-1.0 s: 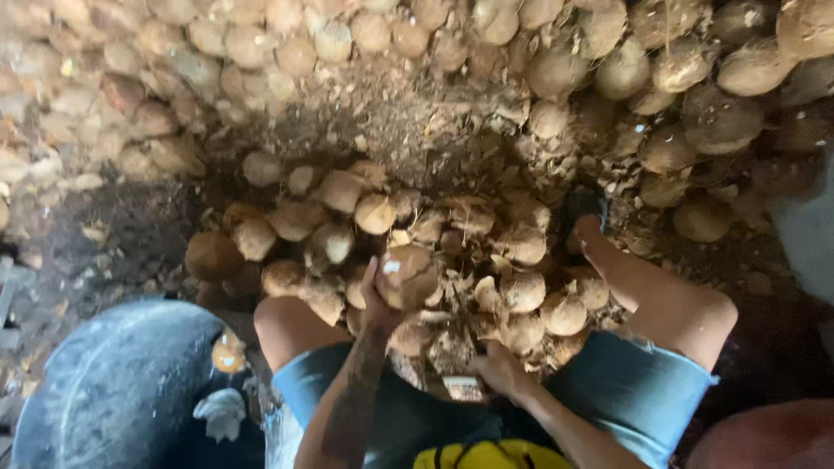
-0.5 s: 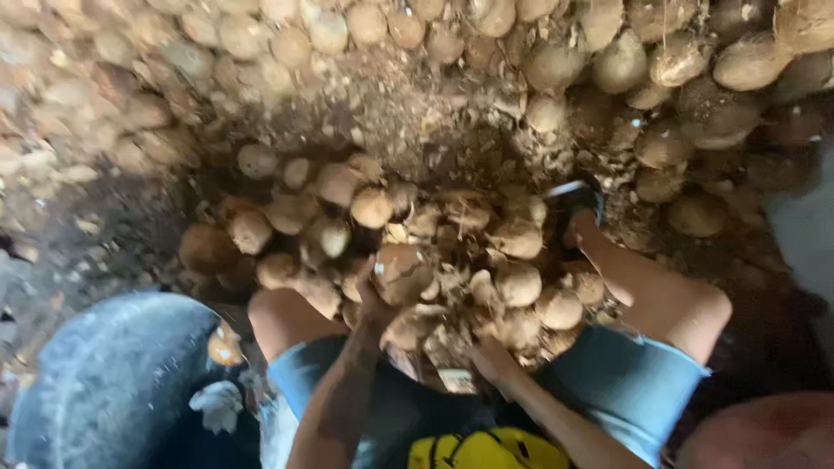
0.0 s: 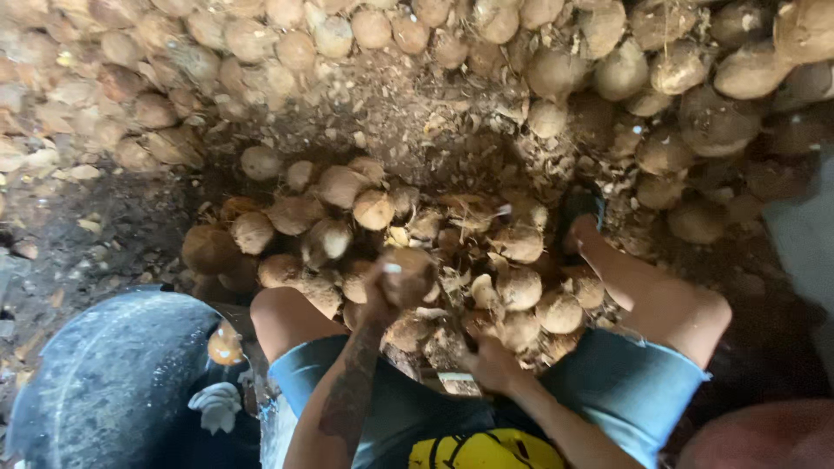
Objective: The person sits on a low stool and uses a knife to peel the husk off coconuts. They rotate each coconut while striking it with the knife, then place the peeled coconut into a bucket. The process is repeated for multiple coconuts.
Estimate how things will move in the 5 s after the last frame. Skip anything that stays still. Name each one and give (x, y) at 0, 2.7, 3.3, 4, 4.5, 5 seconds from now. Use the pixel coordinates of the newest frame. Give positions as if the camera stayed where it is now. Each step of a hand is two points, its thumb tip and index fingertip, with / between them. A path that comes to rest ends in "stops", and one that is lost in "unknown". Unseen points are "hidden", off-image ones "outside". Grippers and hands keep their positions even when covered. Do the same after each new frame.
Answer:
right hand: (461, 366)/(466, 369) (476, 361)/(477, 364) (463, 361)/(478, 371) (477, 363)/(481, 370) (472, 364)/(484, 370) (468, 371)/(473, 373)

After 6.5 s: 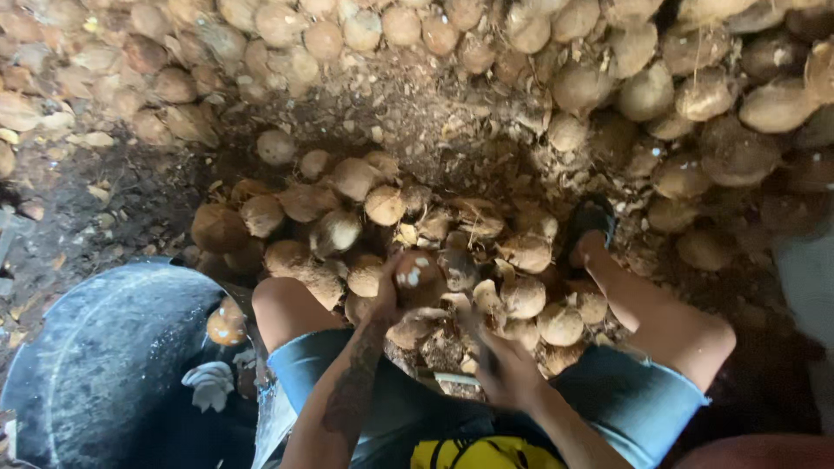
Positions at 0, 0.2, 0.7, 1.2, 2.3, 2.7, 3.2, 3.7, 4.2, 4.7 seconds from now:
large curved knife: (477, 339) (489, 334) (483, 337) (476, 336) (474, 328) (452, 341) (465, 344) (440, 321) (515, 363) (490, 331)
left hand: (402, 259)/(425, 271) (388, 260)/(421, 259) (393, 271)/(423, 280) (393, 261)/(422, 265) (398, 272)/(425, 275) (406, 262)/(425, 275) (390, 264)/(419, 268) (401, 271)/(418, 282) (383, 264)/(385, 291) (387, 266)/(408, 263)
right hand: (519, 377)/(493, 411) (482, 363)/(478, 360) (481, 367)/(476, 360) (480, 372)/(478, 358) (483, 376)/(481, 376) (474, 386)/(477, 363) (478, 366)/(474, 369) (487, 375)/(483, 355) (485, 361)/(468, 380) (474, 367)/(470, 375)

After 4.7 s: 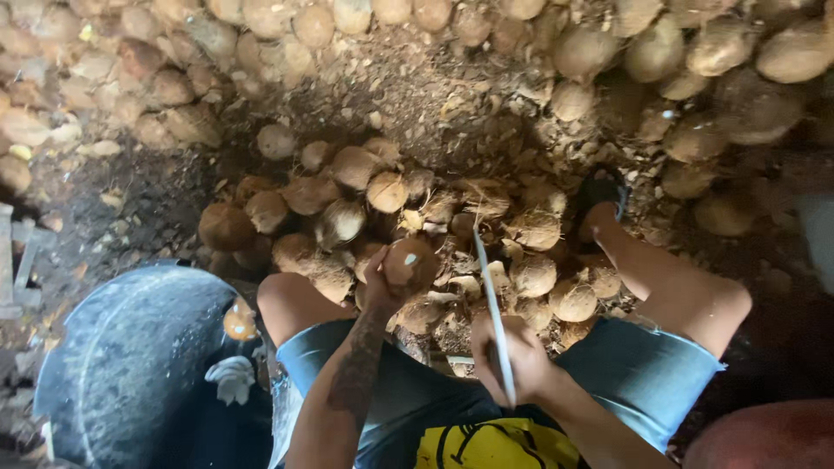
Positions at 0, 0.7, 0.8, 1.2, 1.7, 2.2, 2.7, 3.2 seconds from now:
large curved knife: (494, 313) (465, 321) (474, 345) (483, 275) (471, 304) (472, 283) (485, 315) (487, 318)
left hand: (389, 255)/(410, 250) (385, 238)/(411, 239) (387, 238)/(411, 241) (379, 236)/(416, 234) (404, 246)/(428, 251) (399, 247)/(411, 238) (404, 255)/(429, 250) (397, 243)/(424, 246)
right hand: (480, 350)/(476, 358) (462, 371)/(470, 369) (460, 358)/(465, 356) (484, 319)/(487, 323) (477, 346)/(473, 346) (458, 361)/(468, 373) (483, 355)/(488, 365) (489, 345)/(495, 347)

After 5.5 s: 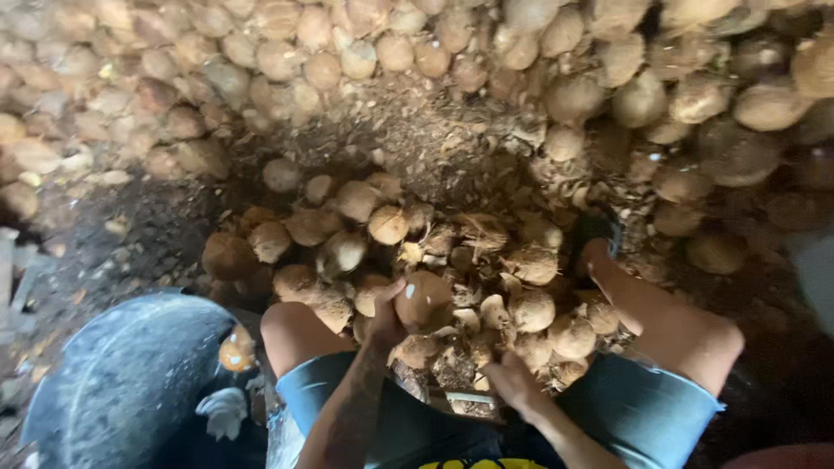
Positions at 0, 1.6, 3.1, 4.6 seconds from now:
large curved knife: (490, 347) (467, 351) (484, 309) (469, 343)
right hand: (488, 375)/(486, 380) (484, 385)/(483, 391) (483, 377)/(492, 385) (482, 389)/(485, 399)

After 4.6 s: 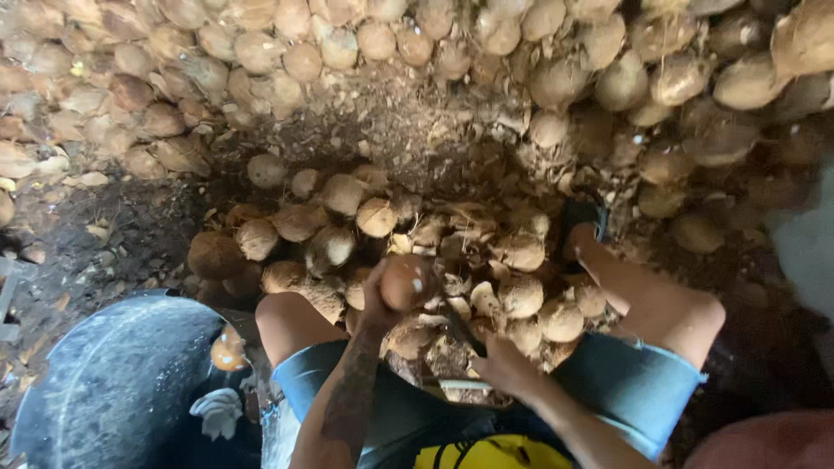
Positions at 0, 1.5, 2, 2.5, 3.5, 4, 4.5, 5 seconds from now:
large curved knife: (460, 326) (485, 315) (459, 341) (482, 336) (537, 348) (577, 322) (456, 319) (502, 301)
left hand: (386, 267)/(409, 263) (366, 270)/(399, 257) (391, 272)/(418, 271) (374, 264)/(400, 260) (360, 263)/(395, 253) (371, 274)/(406, 266) (382, 274)/(411, 265) (398, 276)/(419, 276)
right hand: (474, 370)/(477, 380) (485, 355)/(488, 347) (473, 382)/(479, 387) (480, 363)/(477, 355) (482, 389)/(481, 385) (507, 373)/(513, 386) (469, 359)/(461, 335) (491, 340)/(488, 342)

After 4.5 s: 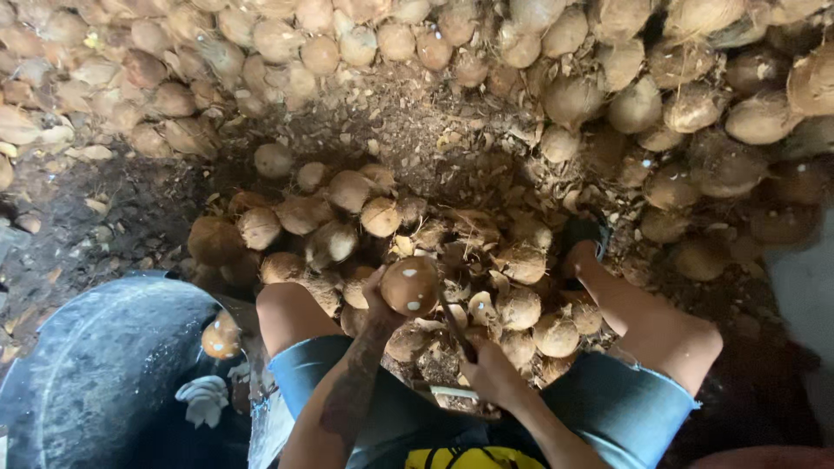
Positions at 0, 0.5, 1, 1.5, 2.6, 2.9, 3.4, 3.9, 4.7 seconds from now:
large curved knife: (456, 328) (506, 314) (453, 345) (452, 325) (472, 336) (463, 348) (466, 364) (479, 319) (478, 308)
left hand: (387, 276)/(416, 270) (403, 280)/(423, 282) (397, 263)/(419, 266) (398, 268)/(418, 274) (398, 278)/(422, 282) (400, 274)/(420, 278) (395, 270)/(419, 272) (389, 275)/(415, 268) (376, 272)/(408, 267)
right hand: (467, 370)/(460, 345) (491, 352)/(488, 355) (466, 375)/(468, 366) (475, 360)/(475, 359) (478, 367)/(470, 340) (470, 368)/(476, 375) (470, 395)/(472, 383) (480, 358)/(476, 364) (479, 355)/(474, 347)

